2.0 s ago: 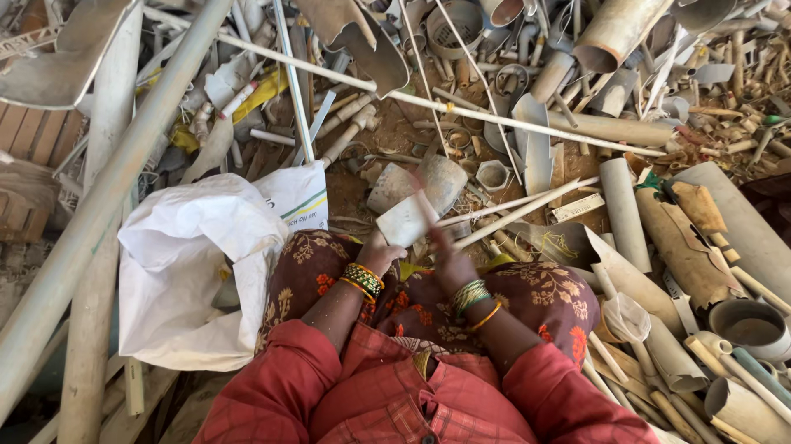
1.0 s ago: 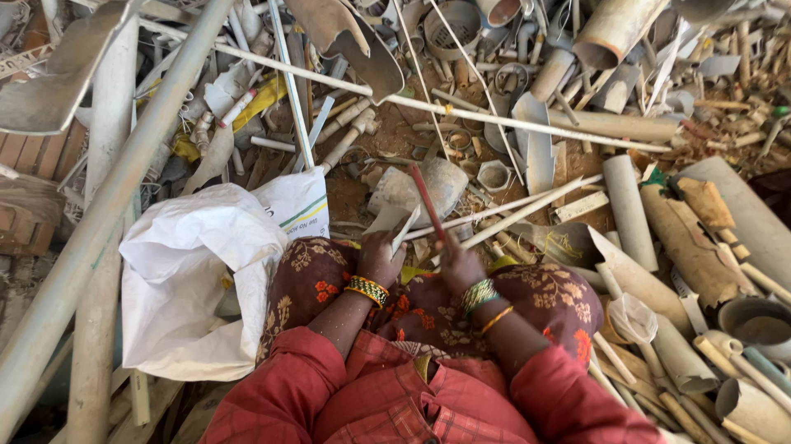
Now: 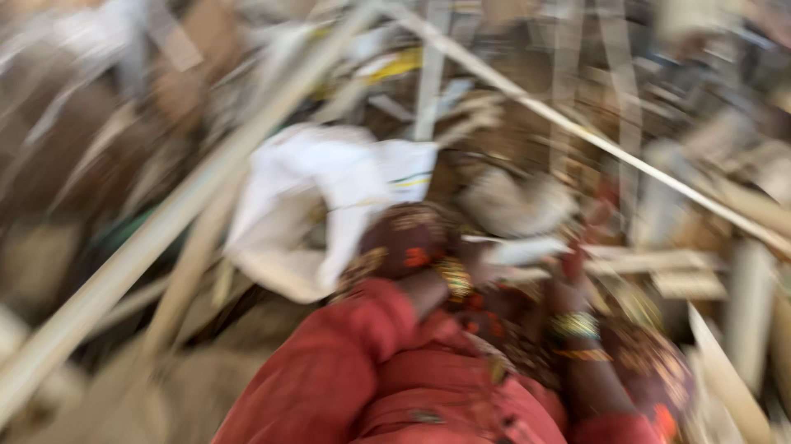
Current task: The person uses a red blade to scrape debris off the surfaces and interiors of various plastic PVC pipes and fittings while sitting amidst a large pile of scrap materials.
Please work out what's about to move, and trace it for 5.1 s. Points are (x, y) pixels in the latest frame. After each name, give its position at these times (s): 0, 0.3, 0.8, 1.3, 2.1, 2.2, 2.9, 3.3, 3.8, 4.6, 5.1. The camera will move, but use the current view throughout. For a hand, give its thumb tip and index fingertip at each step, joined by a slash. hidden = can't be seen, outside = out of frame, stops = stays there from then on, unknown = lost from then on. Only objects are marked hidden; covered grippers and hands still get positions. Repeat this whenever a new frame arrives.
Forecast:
red blade: (591, 228) (618, 237) (591, 241) (549, 230) (576, 220) (584, 220) (551, 220) (501, 221) (508, 217) (517, 211) (589, 225)
curved grey plastic fitting piece: (525, 252) (556, 252) (543, 231) (535, 216) (532, 265) (534, 270) (514, 273) (515, 234) (512, 244) (508, 249) (526, 246)
left hand: (519, 258)/(507, 236) (541, 275)/(528, 246) (548, 259)/(554, 256) (537, 245)/(540, 232) (517, 276)/(519, 268) (514, 276)/(517, 271) (497, 288)/(499, 285) (504, 263)/(508, 252) (505, 270)/(502, 258) (500, 273)/(496, 259) (516, 256)/(518, 244)
right hand: (551, 270)/(558, 262) (575, 260)/(597, 244) (561, 268)/(582, 243) (552, 274)/(564, 241) (557, 264)/(582, 239) (561, 264)/(583, 239) (531, 269)/(551, 241) (509, 293)/(526, 237) (511, 289)/(520, 251) (515, 274)/(527, 241) (573, 262)/(594, 235)

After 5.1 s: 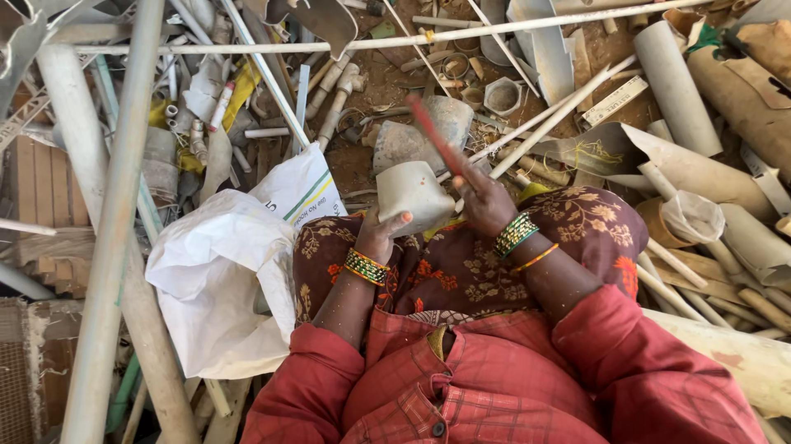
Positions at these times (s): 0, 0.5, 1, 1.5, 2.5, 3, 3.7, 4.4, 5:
red blade: (439, 142) (407, 166) (404, 152) (411, 154) (432, 134) (443, 149) (430, 147) (403, 185) (390, 181)
curved grey plastic fitting piece: (413, 197) (410, 203) (410, 197) (409, 195) (416, 207) (433, 190) (412, 194) (373, 177) (372, 164)
left hand: (406, 216)/(410, 198) (400, 219)/(402, 206) (401, 220)/(404, 207) (395, 216)/(401, 201) (406, 222)/(411, 202) (418, 207)/(402, 181) (381, 205)/(382, 163) (342, 181)/(342, 147) (346, 178)/(350, 149)
right hand: (453, 182)/(450, 145) (443, 198)/(432, 166) (448, 199)/(440, 179) (451, 200)/(439, 175) (458, 176)/(455, 143) (449, 198)/(449, 182) (440, 190)/(434, 168) (436, 214)/(416, 180) (441, 233)/(413, 192)

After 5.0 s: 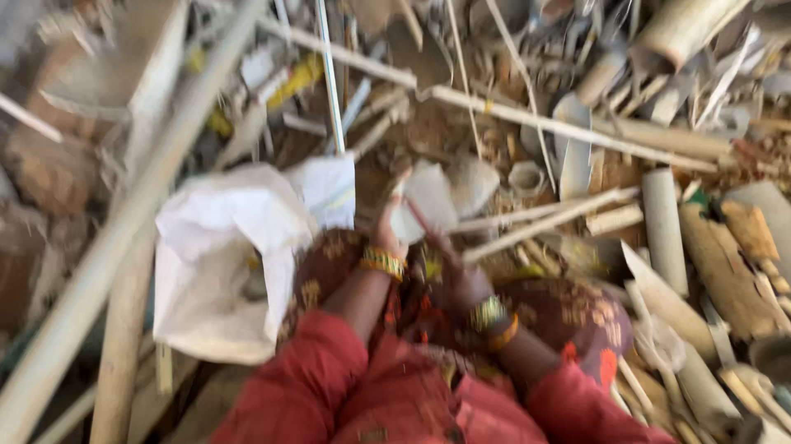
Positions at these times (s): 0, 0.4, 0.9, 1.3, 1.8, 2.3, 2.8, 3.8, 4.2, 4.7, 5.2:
red blade: (423, 222) (422, 236) (420, 244) (419, 251) (435, 228) (529, 225) (594, 253) (470, 253) (467, 263) (468, 250) (554, 192)
curved grey plastic fitting piece: (423, 202) (424, 216) (420, 214) (413, 210) (424, 225) (250, 234) (237, 303) stops
long cream PVC pipe: (541, 224) (541, 224) (541, 224) (541, 224) (541, 224) (541, 224) (541, 224) (541, 224) (557, 227) (553, 223) (558, 205)
left hand: (395, 204)/(404, 182) (393, 206)/(408, 181) (412, 211)/(406, 181) (407, 209)/(406, 188) (397, 210)/(412, 192) (249, 230)/(232, 209) (312, 186)/(279, 171) (449, 254)/(454, 237) (454, 252)/(459, 237) (455, 257)/(458, 247) (456, 251)/(455, 252)
right hand: (447, 284)/(441, 240) (453, 277)/(442, 237) (442, 290)/(439, 244) (449, 311)/(434, 255) (462, 283)/(450, 239) (520, 255)/(524, 230) (582, 250)/(578, 244) (472, 280)/(470, 281) (464, 292)/(463, 290) (474, 279)/(471, 273) (513, 224)/(514, 210)

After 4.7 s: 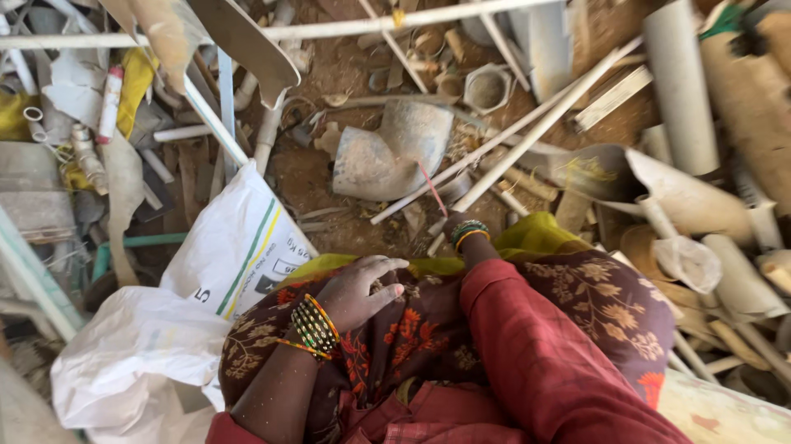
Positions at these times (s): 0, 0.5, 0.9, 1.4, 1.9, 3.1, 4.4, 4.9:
red blade: (434, 191) (515, 116) (429, 270) (425, 258) (337, 291) (379, 250) hidden (360, 255)
long cream PVC pipe: (525, 142) (521, 134) (429, 279) (376, 211) (356, 227) (415, 206) (450, 184) (458, 176)
left hand: (400, 290)/(402, 263) (402, 270)/(405, 256) (409, 278)/(419, 266) (348, 304)/(349, 270) (355, 333)/(354, 296) (374, 365)/(382, 290) (353, 310)/(350, 283) (353, 306)/(345, 286)
right hand: (450, 224)/(445, 215) (472, 176)/(469, 155) (424, 335)/(401, 308) (426, 309)/(424, 281) (433, 325)/(403, 296) (477, 260)/(461, 234) (492, 233)/(475, 209) (469, 260)/(447, 225)

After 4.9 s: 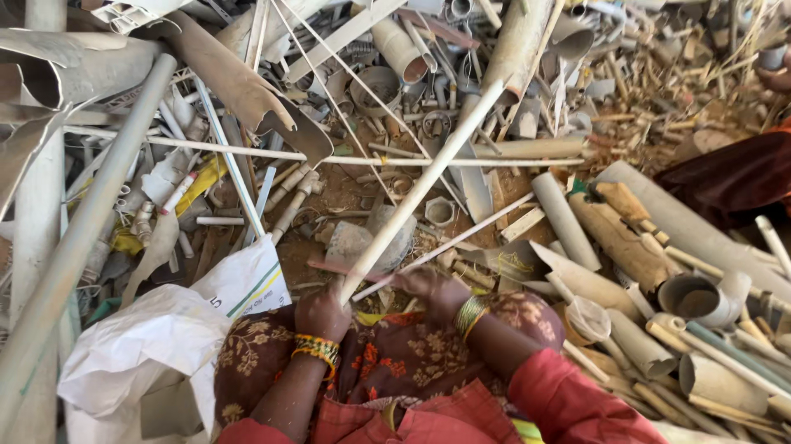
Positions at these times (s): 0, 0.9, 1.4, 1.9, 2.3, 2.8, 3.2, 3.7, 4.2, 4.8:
red blade: (350, 271) (450, 171) (396, 222) (341, 275) (336, 293) (403, 208) hidden hidden hidden hidden
long cream PVC pipe: (419, 194) (419, 202) (420, 194) (420, 195) (387, 169) (374, 188) (401, 209) (393, 219) (410, 215) (412, 225)
left hand: (343, 297)/(340, 278) (347, 301)/(346, 276) (347, 302)/(350, 267) (347, 304)/(347, 279) (352, 302)/(350, 282) (350, 302)/(350, 262) (355, 317)/(363, 265) (358, 325)/(362, 268) stops
right hand: (430, 280)/(414, 248) (448, 246)/(444, 228) (436, 262)/(433, 247) (425, 294)/(405, 273) (419, 295)/(395, 276) (420, 271)/(424, 255) (432, 264)/(433, 246) (425, 285)/(415, 264) (418, 274)/(409, 257) (429, 274)/(419, 247)

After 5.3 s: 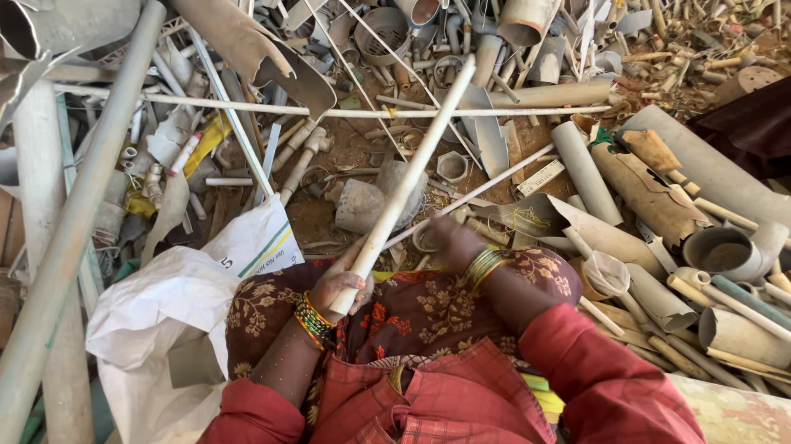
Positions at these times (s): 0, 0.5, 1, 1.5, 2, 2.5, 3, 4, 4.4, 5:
red blade: hidden (510, 136) hidden hidden hidden hidden (497, 124) (496, 130) (495, 132) hidden
long cream PVC pipe: (407, 185) (449, 203) (447, 169) (442, 140) (426, 143) (437, 159) (438, 162) (454, 152) (439, 147) (446, 144)
left hand: (362, 281)/(377, 233) (376, 295)/(398, 261) (382, 278)/(380, 248) (376, 269)/(374, 242) (369, 270)/(370, 240) (369, 277)/(370, 238) (365, 271)/(363, 233) (375, 280)/(380, 247) (374, 279)/(381, 247) (371, 278)/(374, 240)
right hand: (442, 247)/(429, 221) (470, 185)/(502, 158) (435, 253)/(408, 223) (445, 245)/(442, 238) (444, 208)/(443, 181) (473, 199)/(483, 178) (479, 193)/(485, 174) (470, 207)/(473, 186) (477, 211)/(479, 193) (447, 246)/(436, 219)

